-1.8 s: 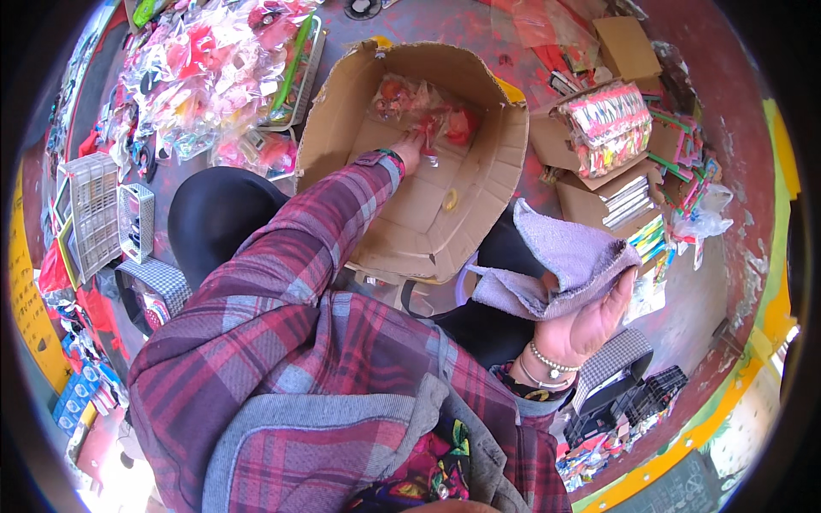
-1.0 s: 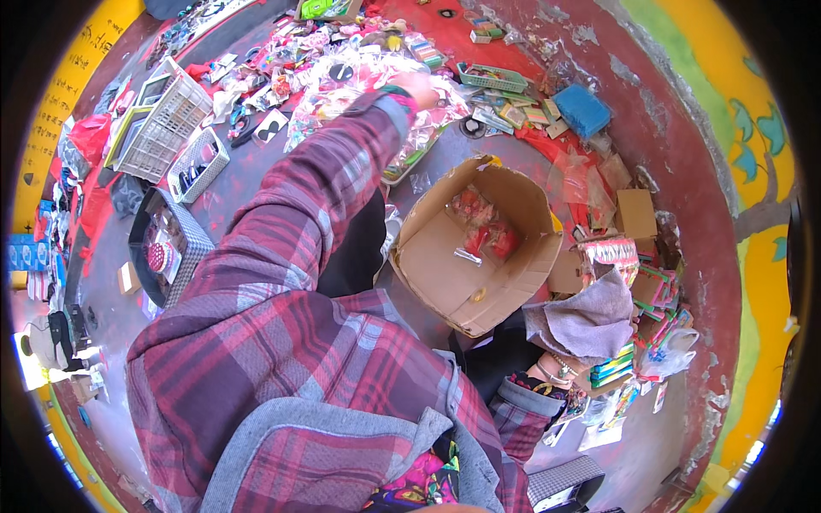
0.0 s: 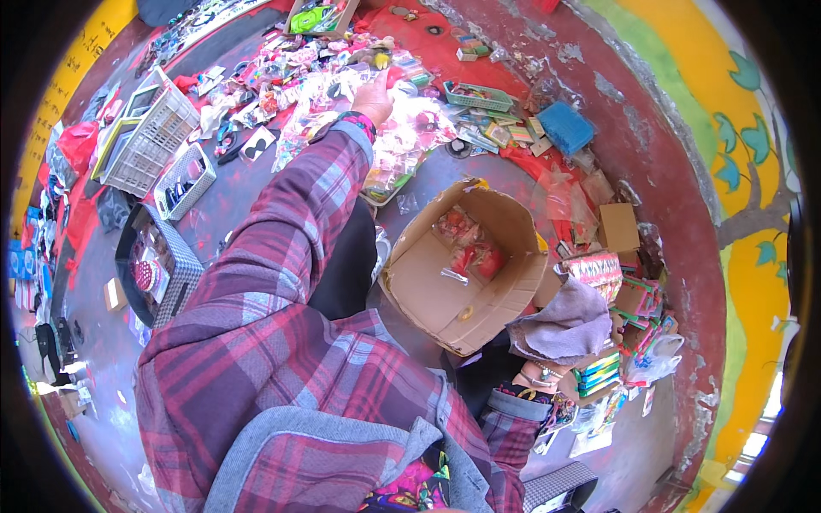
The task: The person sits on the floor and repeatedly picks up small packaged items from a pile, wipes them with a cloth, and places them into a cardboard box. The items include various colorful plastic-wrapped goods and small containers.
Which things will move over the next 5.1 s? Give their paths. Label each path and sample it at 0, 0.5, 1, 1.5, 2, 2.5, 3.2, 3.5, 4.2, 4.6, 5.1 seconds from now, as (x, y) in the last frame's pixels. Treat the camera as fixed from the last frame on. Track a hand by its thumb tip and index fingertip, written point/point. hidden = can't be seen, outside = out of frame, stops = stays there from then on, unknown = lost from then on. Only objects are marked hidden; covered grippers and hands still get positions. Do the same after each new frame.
purple cloth: (564, 326) (553, 309) (541, 295) (551, 297) (546, 298) (551, 310) (567, 336) (563, 336) stops
red item in clear packet: (389, 80) (501, 172) (504, 308) (510, 303) (536, 253) (515, 229) (468, 284) (462, 289) (456, 289) (464, 285) (464, 285)
small yellow item: (464, 312) (464, 312) (464, 312) (464, 312) (464, 312) (464, 312) (464, 312) (464, 312) (464, 312) (464, 312) (448, 282)
left hand: (391, 93)/(385, 72) (493, 163)/(507, 159) (510, 305)/(530, 296) (521, 290)/(527, 289) (526, 239)/(537, 233) (508, 218)/(516, 216) (462, 275)/(466, 275) (460, 281)/(463, 280) (453, 275)/(450, 274) (463, 303)/(467, 296) (465, 310)/(469, 307)
right hand: (574, 304)/(588, 289) (566, 323)/(557, 298) (551, 295)/(555, 281) (577, 299)/(568, 286) (579, 302)/(567, 275) (580, 307)/(581, 301) (593, 340)/(593, 328) (591, 341)/(589, 331) stops

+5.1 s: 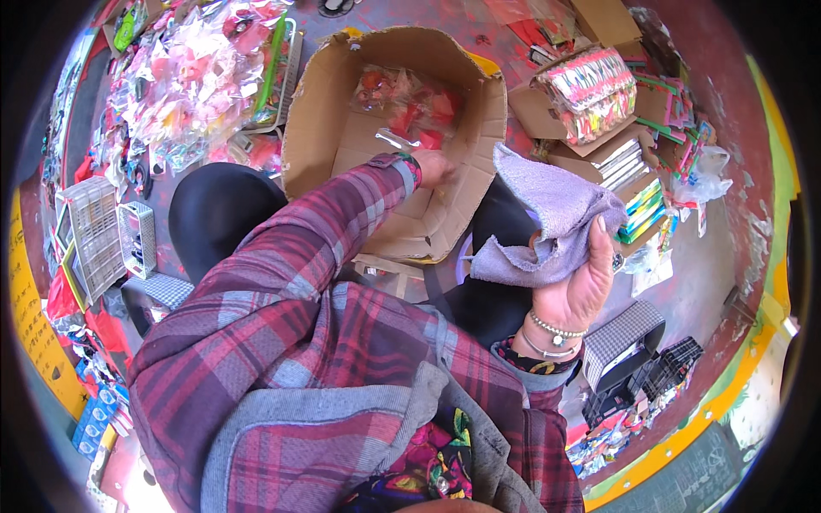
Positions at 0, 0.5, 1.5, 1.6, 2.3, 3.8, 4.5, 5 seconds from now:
purple cloth: (549, 221) (533, 212) (518, 213) (519, 212) (471, 195) (489, 175) (446, 144) (457, 139)
small yellow item: (406, 155) (370, 132) hidden hidden hidden hidden hidden hidden
left hand: (441, 179)/(446, 173) (365, 127)/(368, 122) (359, 131)/(360, 122) (361, 137)/(362, 129) (433, 226)/(468, 178) (169, 186)/(158, 162) (183, 99)/(169, 80) (109, 114)/(105, 95)
right hand: (601, 225)/(595, 200) (587, 216)/(581, 186) (572, 211)/(570, 183) (575, 212)/(573, 184) (526, 213)/(500, 146) (436, 163)/(454, 130) (414, 139)/(413, 102) (423, 142)/(426, 105)

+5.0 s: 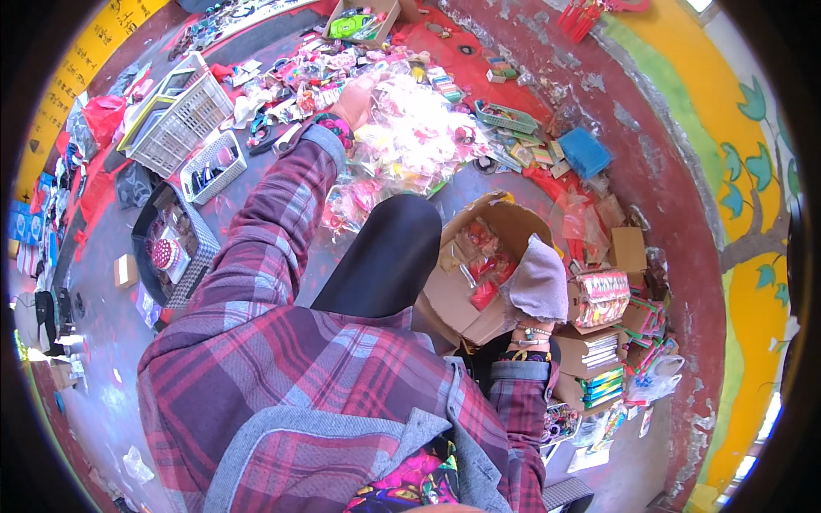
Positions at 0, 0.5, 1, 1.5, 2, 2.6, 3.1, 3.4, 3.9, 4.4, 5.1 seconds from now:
purple cloth: (539, 282) (566, 307) (509, 316) (534, 323) (505, 329) (522, 320) (560, 338) (523, 294) (504, 316) hidden hidden
pink flower hair accessory packet: (367, 85) (482, 250) (492, 281) (500, 329) (488, 306) (498, 282) (497, 275) (498, 272) (500, 268) (495, 252) (508, 229)
round white hat hair clip packet: hidden hidden hidden hidden hidden hidden (463, 290) (461, 289) (457, 287) (454, 268) (470, 224)
left hand: (382, 90)/(388, 76) (473, 204)/(496, 214) (516, 294)/(524, 305) (503, 303)/(516, 320) (501, 297)/(507, 285) (509, 296)/(516, 303) (477, 249)/(499, 260) (498, 298)/(518, 296) (467, 236)/(500, 244) (470, 240)/(487, 228) (495, 201)/(501, 196)
right hand: (520, 276)/(534, 258) (559, 312)/(551, 305) (489, 315)/(506, 292) (535, 302)/(528, 287) (493, 306)/(496, 287) (506, 323)/(518, 312) (584, 341)/(578, 317) (502, 311)/(515, 293) (513, 303)/(513, 300) (519, 267)/(514, 248) (538, 225)/(528, 226)

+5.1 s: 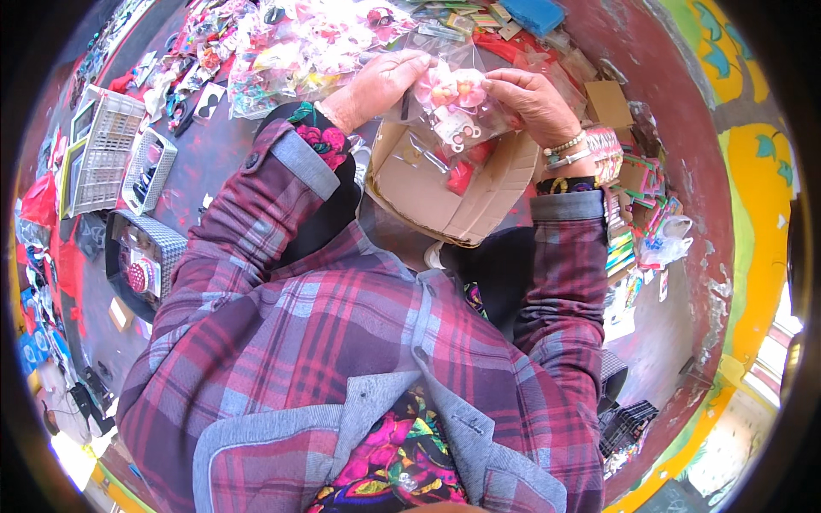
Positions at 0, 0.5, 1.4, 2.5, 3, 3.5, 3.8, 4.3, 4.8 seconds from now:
purple cloth: hidden hidden (421, 68) (518, 191) (502, 205) (481, 208) (506, 216) (509, 191) (522, 222)
pink flower hair accessory packet: (454, 97) (462, 130) (399, 155) hidden hidden hidden hidden hidden hidden
round white hat hair clip packet: (405, 105) (388, 62) (386, 85) (451, 160) (491, 164) (434, 150) (422, 146) (409, 148) (436, 179)
left hand: (426, 68)/(435, 62) (374, 22)/(390, 19) (368, 42)/(386, 44) (433, 111)/(471, 115) (450, 139)/(453, 113) (407, 124)/(444, 119) (399, 124)/(433, 107) (382, 127)/(426, 117) (415, 153)/(453, 134)
right hand: (491, 83)/(480, 87) (473, 141)/(470, 139) (420, 149)/(416, 146) (545, 181)/(534, 160) (507, 190)/(521, 170) (551, 187)/(533, 173) (558, 199)/(531, 185) (557, 220)/(535, 188) (478, 190)/(496, 166)

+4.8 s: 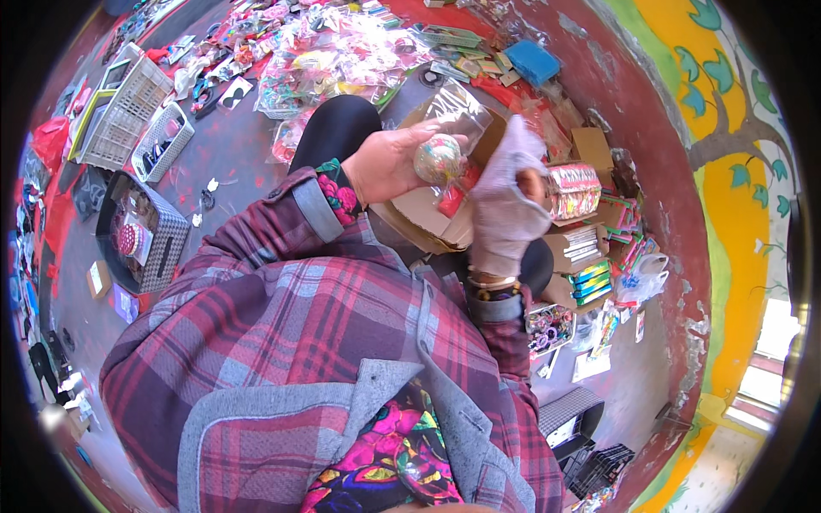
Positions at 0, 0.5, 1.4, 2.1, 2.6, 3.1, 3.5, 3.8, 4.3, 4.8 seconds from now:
purple cloth: (508, 192) (479, 197) (491, 205) (502, 205) (456, 193) (481, 200) (479, 175) (470, 178) hidden hidden
round white hat hair clip packet: (440, 155) (435, 159) (427, 167) (420, 181) (429, 180) (439, 179) (428, 186) (420, 176) (421, 132) (463, 94)
left hand: (428, 128)/(456, 125) (466, 162)/(487, 171) (419, 137)/(456, 162) (426, 158)/(433, 159) (439, 158)/(464, 165) (422, 136)/(460, 152) (417, 138)/(453, 156) (407, 134)/(442, 150) (393, 101)/(429, 102) (460, 105)/(469, 79)
right hand: (473, 165)/(489, 146) (450, 176)/(469, 146) (517, 182)/(501, 170) (532, 185)/(515, 172) (431, 179)/(441, 147) (459, 173)/(462, 156) (448, 163)/(440, 150) (453, 149)/(433, 147) (436, 161)/(449, 145) (468, 118)/(472, 102)

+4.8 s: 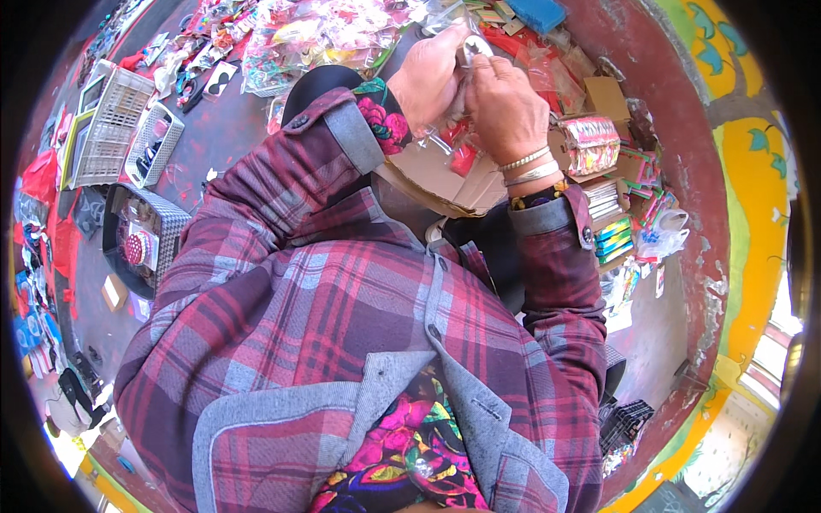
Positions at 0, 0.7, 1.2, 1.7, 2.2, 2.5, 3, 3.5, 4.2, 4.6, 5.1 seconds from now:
purple cloth: hidden outside outside (415, 4) (468, 47) (466, 127) (519, 143) (524, 116) (521, 122) (528, 129) (542, 182)
round white hat hair clip packet: (472, 54) (448, 129) (423, 148) (420, 130) (420, 128) (420, 127) (420, 124) (420, 124) (420, 124) (420, 124) hidden
dark purple accessory in clear packet: hidden hidden hidden hidden hidden hidden hidden hidden hidden (343, 2) (510, 107)
left hand: (469, 64)/(476, 35) outside outside outside (476, 77)/(501, 65) (511, 203)/(537, 188) (347, 21)/(344, 13) outside outside outside (493, 110)/(511, 90)
right hand: (479, 79)/(482, 60) (449, 146)/(448, 145) (416, 157)/(415, 154) (427, 132)/(423, 135) (491, 98)/(478, 93) (486, 109)/(471, 104) (501, 135)/(500, 127) (497, 113)/(489, 91) (495, 113)/(484, 89) (498, 114)/(497, 96) (515, 142)/(535, 101)

